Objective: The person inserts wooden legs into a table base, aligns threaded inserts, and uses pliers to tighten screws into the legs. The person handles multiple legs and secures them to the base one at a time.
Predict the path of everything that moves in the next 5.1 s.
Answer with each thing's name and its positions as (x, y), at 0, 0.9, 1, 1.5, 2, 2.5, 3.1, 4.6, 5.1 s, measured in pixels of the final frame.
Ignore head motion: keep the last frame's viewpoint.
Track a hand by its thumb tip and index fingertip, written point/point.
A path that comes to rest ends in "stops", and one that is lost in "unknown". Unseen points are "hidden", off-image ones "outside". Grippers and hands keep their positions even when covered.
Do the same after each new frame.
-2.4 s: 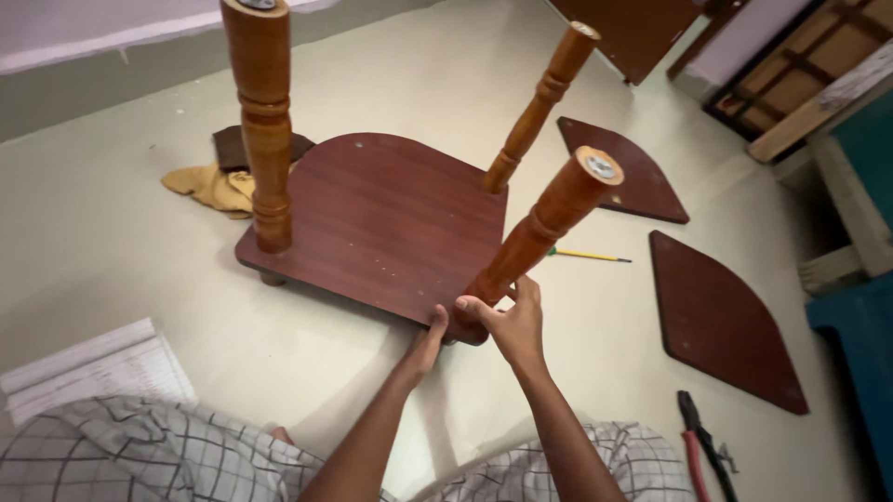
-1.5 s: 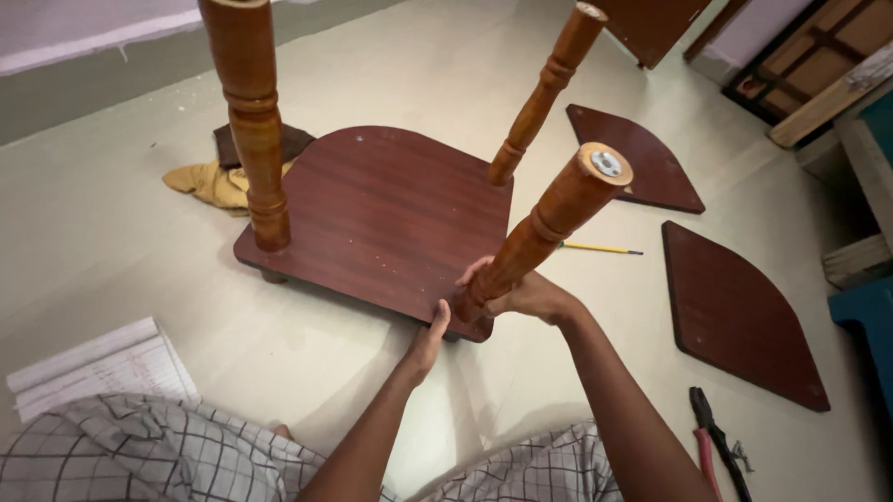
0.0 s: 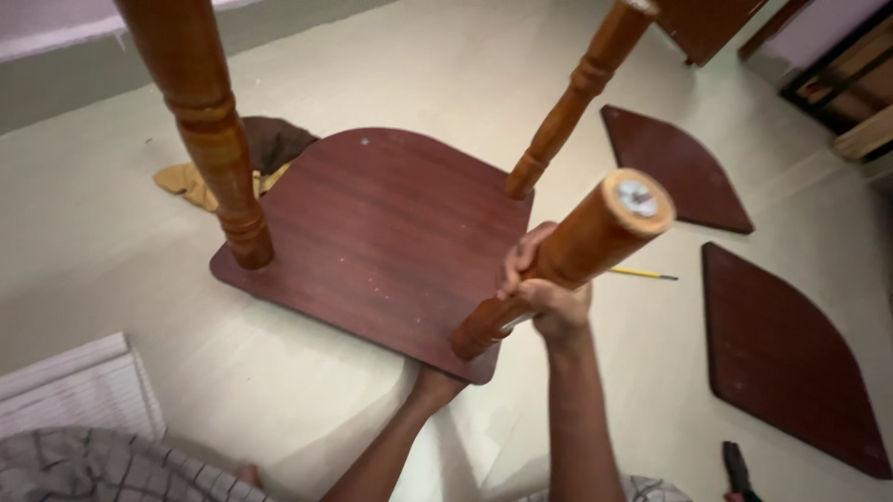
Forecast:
turned wooden leg: (551, 272) (537, 270) (540, 262) (608, 276) (551, 392) (522, 395) (502, 366) (555, 273) (546, 292)
left hand: (482, 359)/(475, 338) (477, 362)/(471, 342) (475, 361)/(466, 335) (472, 377)/(462, 359) (465, 443)/(485, 426) (467, 453)/(494, 392) (483, 448)/(490, 376) (464, 372)/(457, 353) (466, 372)/(455, 353)
right hand: (524, 284)/(529, 255) (492, 258)/(543, 239) (483, 298)/(517, 241) (531, 302)/(547, 293) (576, 358)/(566, 355) (508, 407)/(506, 402) (487, 443)/(556, 396) (514, 353)/(491, 309) (498, 309)/(530, 263)

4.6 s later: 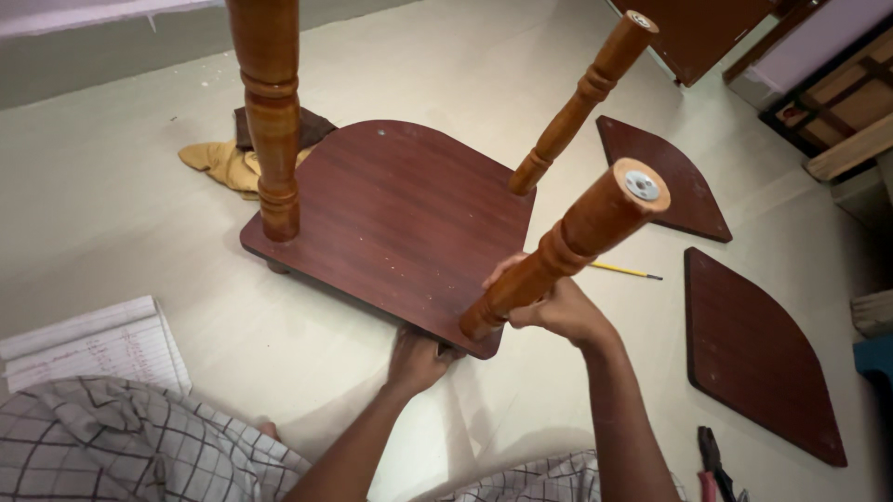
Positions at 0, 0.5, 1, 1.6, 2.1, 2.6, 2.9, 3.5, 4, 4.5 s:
turned wooden leg: (555, 255) (548, 267) (551, 236) (550, 237) (551, 246) (568, 226) (614, 225) (568, 235) (574, 249) (549, 246)
left hand: (463, 351)/(457, 334) (465, 352)/(455, 334) (463, 348)/(452, 321) (468, 352)/(450, 333) (482, 341)/(473, 315) (496, 347)/(494, 323) (488, 346)/(482, 323) (493, 343)/(490, 326) (491, 350)/(489, 332) (492, 346)/(487, 323)
right hand: (515, 324)/(496, 285) (510, 275)/(538, 238) (546, 247)/(558, 202) (526, 272)/(533, 222) (470, 297)/(483, 289) (486, 305)/(496, 278) (540, 291)/(561, 268) (481, 306)/(501, 278) (478, 316)/(506, 291) (475, 306)/(499, 272)

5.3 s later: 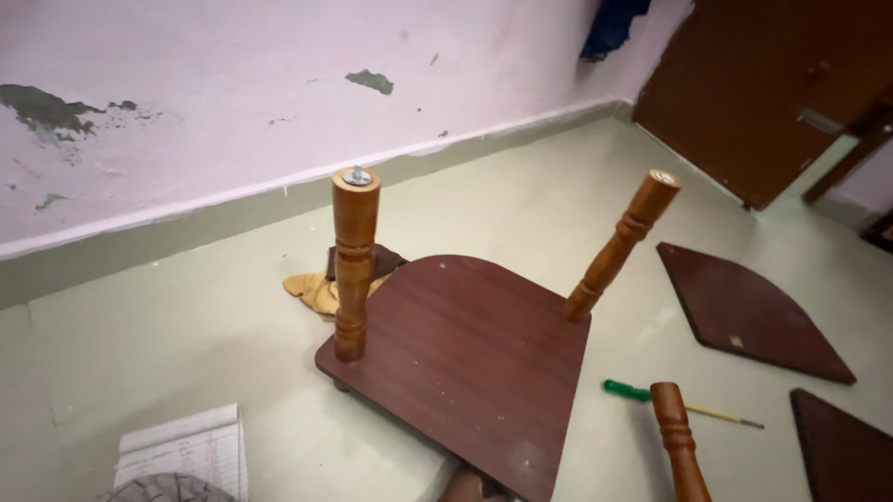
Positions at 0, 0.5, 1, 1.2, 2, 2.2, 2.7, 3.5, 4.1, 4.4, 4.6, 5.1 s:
dark red wooden table base: (465, 367) (480, 350) (479, 347) (480, 348) (476, 336) (478, 346) stops
turned wooden leg: (679, 449) (690, 488) (713, 500) stops
turned wooden leg with bolt: (353, 265) (353, 265) (353, 265) (353, 265) (353, 265) (353, 265) (353, 265) (353, 265) (408, 263) (400, 260) (406, 238) (399, 279)
short wooden foot: hidden hidden (536, 493) (533, 491) (618, 481) (607, 488) outside outside hidden hidden hidden hidden
left hand: (511, 479)/(504, 451) (538, 485)/(514, 447) (520, 445)/(513, 440) (523, 449)/(516, 438) (518, 436)/(520, 439) (535, 479)/(502, 457) outside outside (398, 269)/(384, 260) (382, 274)/(382, 267) (387, 266)/(380, 255) (358, 354)/(363, 322)
right hand: (644, 487)/(677, 482) outside (540, 496)/(556, 451) (522, 483)/(532, 448) (622, 491)/(635, 460) (610, 495)/(630, 464) outside (479, 488)/(474, 463) (541, 417)/(542, 419) (542, 417)/(547, 420) (538, 422)/(544, 422) (548, 437)/(559, 428)

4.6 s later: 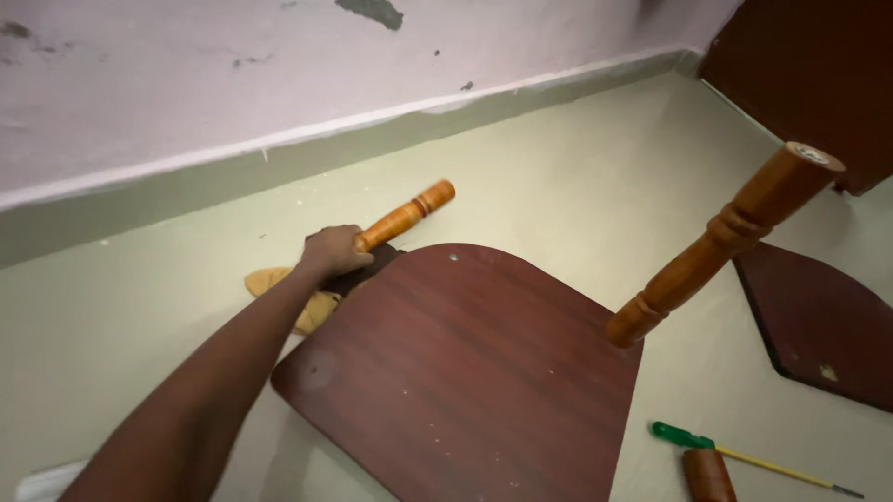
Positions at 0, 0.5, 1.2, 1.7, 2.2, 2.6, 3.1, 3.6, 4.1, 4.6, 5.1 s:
dark red wooden table base: (467, 383) (467, 383) (467, 383) (462, 375) (464, 380) (460, 377) (456, 372) (454, 371) (448, 372) (446, 381) (467, 364)
turned wooden leg with bolt: (391, 224) (336, 321) outside outside outside outside outside outside (681, 486) (657, 462) outside
left hand: (368, 258)/(361, 243) (292, 413)/(305, 361) outside outside outside outside outside outside outside outside (508, 501)/outside
right hand: (553, 465)/(561, 463) (567, 495)/(581, 479) outside outside outside outside outside outside outside/(649, 490) outside/(623, 482) outside

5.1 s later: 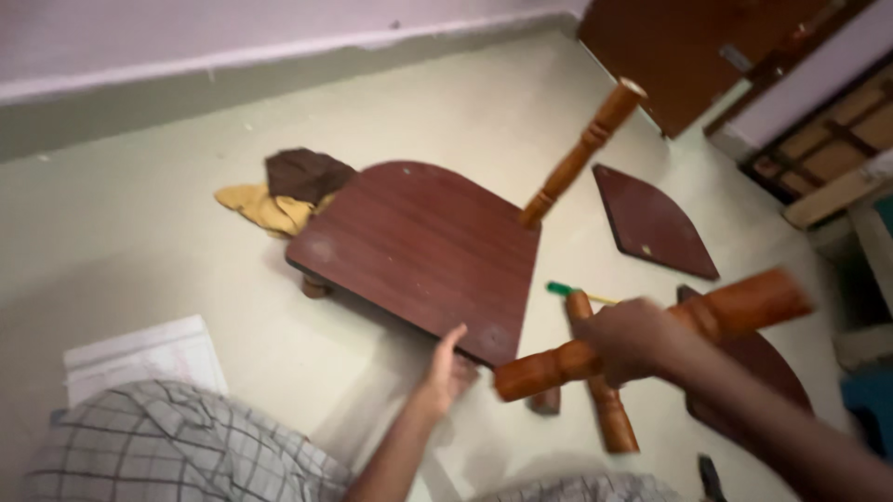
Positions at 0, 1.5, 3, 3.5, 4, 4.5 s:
turned wooden leg with bolt: (649, 336) (449, 437) stops
short wooden foot: (544, 400) (488, 373) hidden hidden hidden (474, 366)
left hand: (463, 328)/(480, 345) (476, 337)/(477, 346) (467, 343)/(464, 349) (466, 333)/(455, 339) (460, 331)/(445, 353) (468, 337)/(461, 350)
right hand: (607, 379)/(585, 348) (474, 373)/(481, 353) (471, 374)/(470, 356) (471, 374)/(474, 353) (485, 363)/(489, 334) (525, 344)/(484, 354)

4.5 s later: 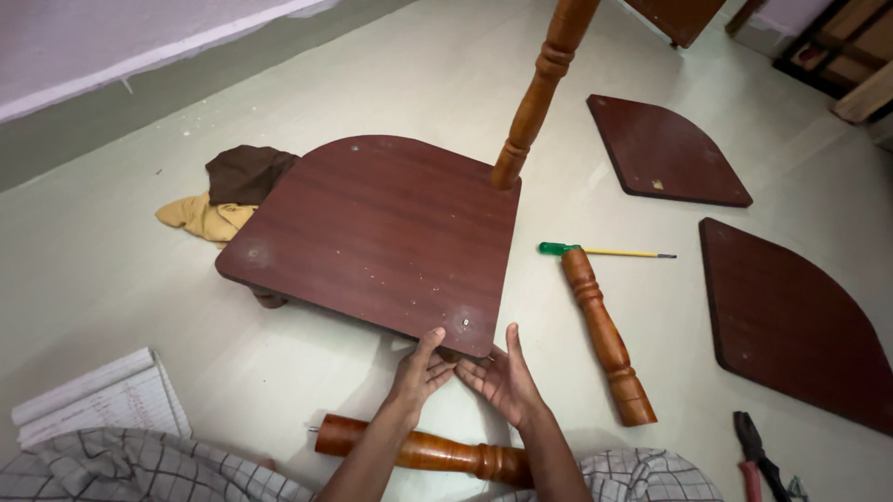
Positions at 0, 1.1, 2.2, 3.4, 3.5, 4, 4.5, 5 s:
dark red wooden table base: (384, 240) (385, 239) (401, 242) (430, 256) (426, 256) (419, 262) stops
short wooden foot: (269, 297) (269, 297) (269, 297) (320, 377) (316, 376) (304, 374) (298, 381) (301, 370)
left hand: (437, 333)/(443, 341) (440, 330)/(429, 350) (337, 313)/(332, 319) (359, 372)/(348, 330) (363, 371)/(350, 332) (355, 360)/(339, 321) (351, 369)/(333, 321) (354, 364)/(342, 329)
right hand: (510, 328)/(472, 342) (484, 331)/(468, 338) (488, 330)/(481, 323) (566, 293)/(566, 284) (559, 294)/(570, 286) (386, 345)/(338, 309) (384, 346)/(346, 315) (386, 349)/(350, 319)

